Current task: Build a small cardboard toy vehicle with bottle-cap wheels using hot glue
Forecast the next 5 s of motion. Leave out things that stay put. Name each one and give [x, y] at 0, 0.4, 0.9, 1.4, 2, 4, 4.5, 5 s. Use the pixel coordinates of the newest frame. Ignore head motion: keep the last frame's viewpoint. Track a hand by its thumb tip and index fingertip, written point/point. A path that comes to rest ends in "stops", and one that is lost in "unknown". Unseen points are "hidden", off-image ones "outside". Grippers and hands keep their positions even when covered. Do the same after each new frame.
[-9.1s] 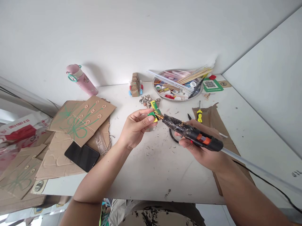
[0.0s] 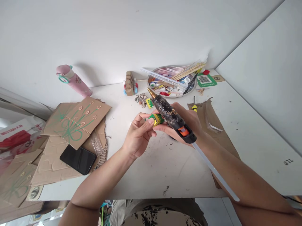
black hot glue gun: [173, 118] [180, 120] [189, 112] [187, 111] [186, 114] [188, 115] [191, 111] [184, 113]
left hand: [160, 119]/[147, 118] [160, 120]/[148, 119] [161, 121]/[148, 119] [160, 121]/[147, 120] [158, 121]/[148, 120] [156, 127]/[159, 127] [156, 121]/[147, 118] [158, 122]/[149, 121]
right hand: [149, 122]/[162, 121] [152, 123]/[161, 121] [158, 125]/[159, 122] [155, 125]/[152, 119] [155, 125]/[159, 122] [160, 132]/[166, 116] [156, 128]/[162, 120] [151, 129]/[160, 124]

